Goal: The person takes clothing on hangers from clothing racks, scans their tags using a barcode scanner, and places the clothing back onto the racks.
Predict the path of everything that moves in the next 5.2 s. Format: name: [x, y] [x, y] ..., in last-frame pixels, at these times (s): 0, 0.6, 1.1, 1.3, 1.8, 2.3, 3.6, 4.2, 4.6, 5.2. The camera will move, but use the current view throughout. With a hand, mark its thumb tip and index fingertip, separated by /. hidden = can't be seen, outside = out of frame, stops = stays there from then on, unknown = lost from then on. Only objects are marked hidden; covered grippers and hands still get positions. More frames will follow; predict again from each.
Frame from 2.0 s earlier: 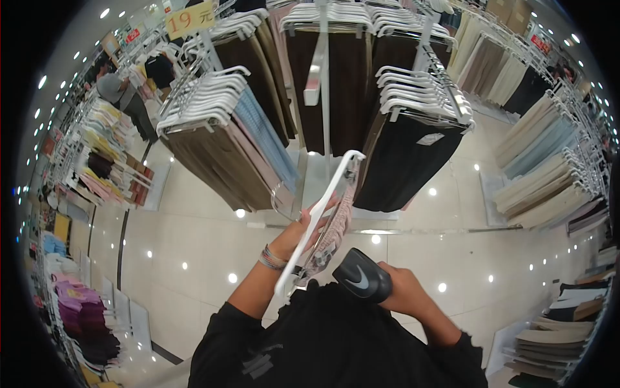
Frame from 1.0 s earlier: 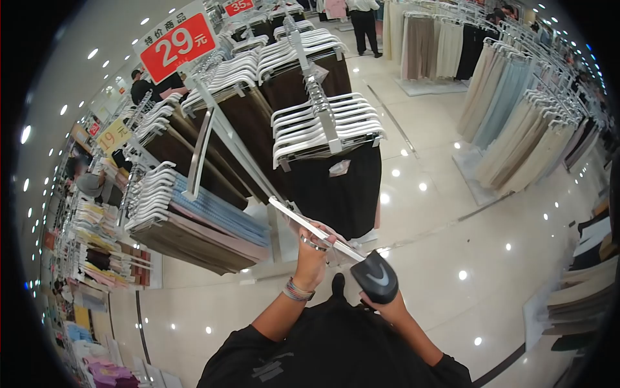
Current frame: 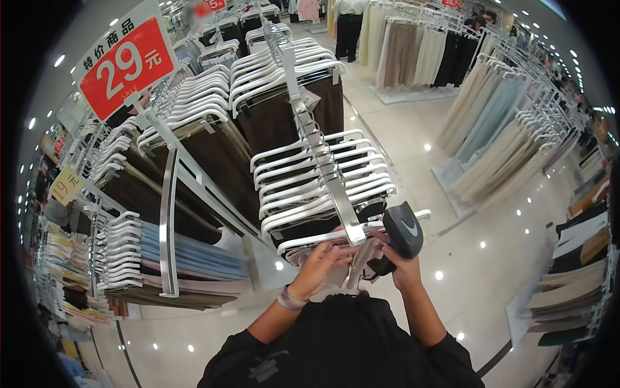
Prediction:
black barcode scanner: [403, 231] [368, 215] [352, 187] [354, 193] [366, 184] [352, 259] [191, 308] [185, 290] [175, 303] [187, 316]
pink drawstring pants on white hanger: [349, 266] [331, 256] [326, 243] [325, 235] [325, 244] stops
left hand: [336, 247]/[348, 240] [308, 233]/[316, 235] [308, 202]/[305, 199] [298, 200]/[305, 201] [305, 238]/[306, 228] [257, 354]/[261, 352] [166, 333]/[171, 330] [133, 314]/[134, 313] [114, 294]/[118, 288] [112, 289]/[116, 286]
right hand: [384, 248]/[386, 224] [363, 238]/[361, 215] [351, 208]/[349, 189] [350, 214]/[348, 198] [355, 208]/[354, 195] [334, 271]/[339, 265] [198, 320]/[194, 309] [187, 306]/[187, 292] [175, 316]/[174, 303] [186, 327]/[186, 321]

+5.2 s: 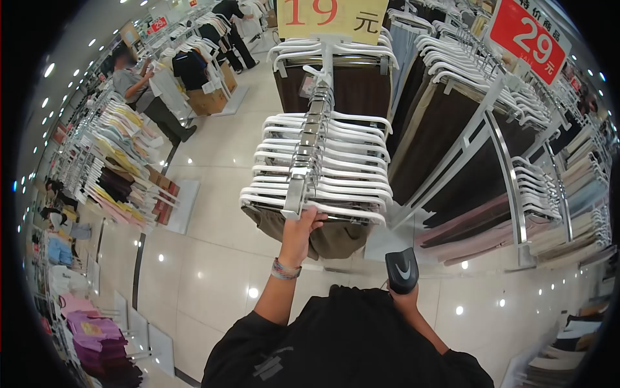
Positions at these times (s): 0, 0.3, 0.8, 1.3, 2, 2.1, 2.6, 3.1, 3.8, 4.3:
black barcode scanner: [402, 271] [404, 267] [422, 279] [430, 300] [433, 335] [430, 339] [440, 331] [383, 353] [352, 370] [444, 325]
olive-brown pants on white hanger: [325, 236] [316, 246] [331, 278] [339, 289] [370, 276] [375, 277] [369, 282] [342, 282] [301, 299] [351, 290]
left hand: [311, 208]/[316, 205] [315, 229]/[313, 225] [337, 263]/[328, 244] [374, 321]/[346, 286] [365, 332]/[384, 287] [378, 331]/[393, 289] [357, 337]/[378, 296] [293, 332]/[323, 300] [278, 348]/[296, 319] [412, 306]/[409, 297]
right hand: [389, 284]/[395, 277] [394, 282]/[397, 275] [417, 295]/[418, 287] [429, 321]/[426, 303] [440, 349]/[434, 325] [438, 355]/[428, 331] [444, 351]/[437, 325] [394, 373]/[388, 347] outside/[356, 363] [439, 344]/[441, 332]

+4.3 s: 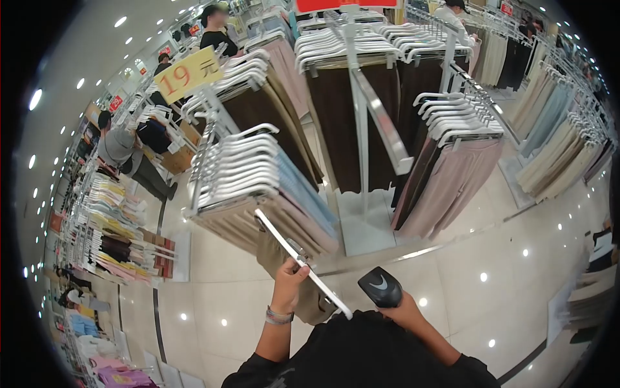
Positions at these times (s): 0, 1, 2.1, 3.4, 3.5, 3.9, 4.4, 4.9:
black barcode scanner: [380, 287] [462, 222] [448, 202] [347, 240] [347, 240] [341, 242] [351, 244] [387, 240]
olive-brown pants on white hanger: [295, 276] [380, 164] [364, 158] stops
beige pants on white hanger: [242, 225] [242, 225] [242, 225] [252, 221] [249, 221] [239, 230] [248, 235] [293, 241]
left hand: [309, 267]/[309, 261] [381, 114]/[379, 116] [367, 142]/[365, 139] [218, 201]/[222, 200] [218, 202]/[222, 201] [219, 213]/[220, 212] [236, 224]/[234, 221] [265, 234]/[260, 225]
right hand: [378, 309]/[381, 296] [455, 238]/[459, 238] [445, 217]/[448, 216] [347, 258]/[350, 247] [345, 259]/[350, 248] [338, 262]/[344, 249] [347, 262]/[353, 250] [385, 259]/[388, 251]

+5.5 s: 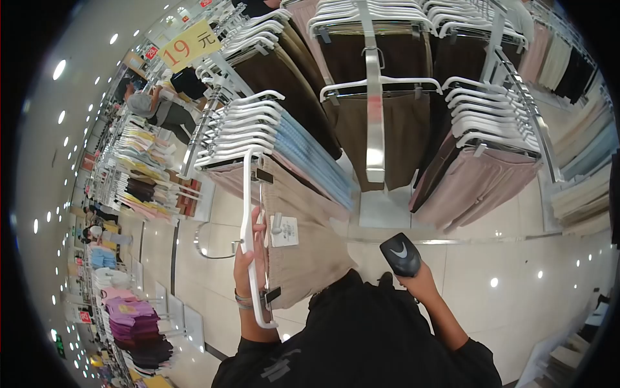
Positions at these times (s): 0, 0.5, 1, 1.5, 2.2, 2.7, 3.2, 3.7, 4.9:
black barcode scanner: [401, 255] [395, 266] [353, 283] [290, 274] [303, 280] [367, 266] [440, 251] hidden [378, 230]
beige pants on white hanger: [305, 238] [329, 240] [316, 236] [264, 234] [258, 242] [311, 216] [377, 191] [388, 138] [377, 151]
left hand: [251, 254]/[263, 226] [229, 267]/[266, 227] [227, 268]/[270, 234] [202, 257]/[236, 233] [230, 256]/[237, 239] [315, 217]/[317, 208] [397, 154]/[389, 158] [389, 83]/[390, 87] [221, 182]/[225, 176]
right hand: [396, 277]/[402, 261] [392, 291]/[395, 265] [360, 305]/[360, 280] [293, 296]/[299, 274] [296, 299]/[306, 281] [356, 287]/[369, 272] [428, 268]/[435, 264] unknown

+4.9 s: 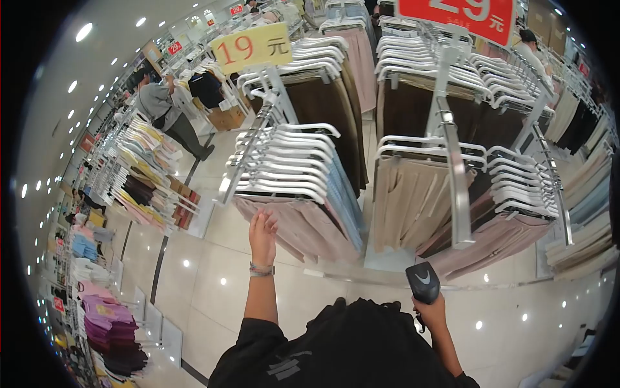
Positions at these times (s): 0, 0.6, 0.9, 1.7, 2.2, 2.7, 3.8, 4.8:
black barcode scanner: [423, 282] [347, 300] [356, 305] [396, 337] [388, 358] [311, 379] [274, 366] [459, 325]
light pink pants on white hanger: [295, 228] [295, 228] [291, 230] [316, 303] [325, 321] [289, 314] [268, 312] [385, 276]
left hand: [261, 216]/[263, 209] [248, 196]/[256, 188] [247, 209]/[251, 199] [280, 300]/[294, 284] [268, 331]/[297, 315] [217, 316]/[225, 300] [219, 312]/[238, 303] [384, 258]/[389, 254]
right hand: [412, 300]/[419, 293] [338, 317]/[350, 301] [346, 320]/[359, 307] [386, 352]/[395, 340] [377, 376]/[388, 359] outside/[318, 373] [274, 383]/[282, 371] [448, 343]/[455, 330]

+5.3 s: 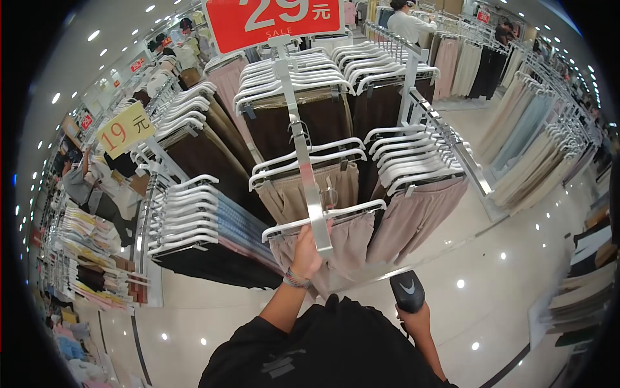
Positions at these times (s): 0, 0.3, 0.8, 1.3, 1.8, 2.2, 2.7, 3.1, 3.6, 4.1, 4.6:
black barcode scanner: [408, 291] [390, 278] [396, 266] [408, 251] [381, 254] [317, 273] [278, 288] [284, 294] [292, 302] [330, 320] [321, 365]
light pink pants on white hanger: [329, 244] [321, 222] [318, 210] [317, 214] stops
black pants on white hanger: [213, 267] [213, 267] [213, 267] [213, 267] [213, 267] [213, 267] [213, 267] [214, 264] [210, 280] [235, 316] [253, 337]
left hand: [313, 226]/[320, 218] [309, 196]/[316, 186] [288, 180]/[301, 173] [296, 194]/[301, 183] [250, 258]/[254, 253] [197, 262]/[200, 258] [170, 253]/[173, 249] [171, 244]/[173, 243] [177, 261]/[173, 260] [200, 311]/[185, 288] [179, 373]/[199, 338]
right hand: [396, 307]/[403, 302] [380, 295]/[388, 288] [388, 283]/[394, 274] [405, 267]/[409, 261] [383, 275]/[383, 261] [316, 294]/[319, 279] [277, 305]/[281, 295] [281, 311]/[287, 305] [287, 322]/[294, 306] [325, 340]/[332, 326] [324, 383]/[320, 361]

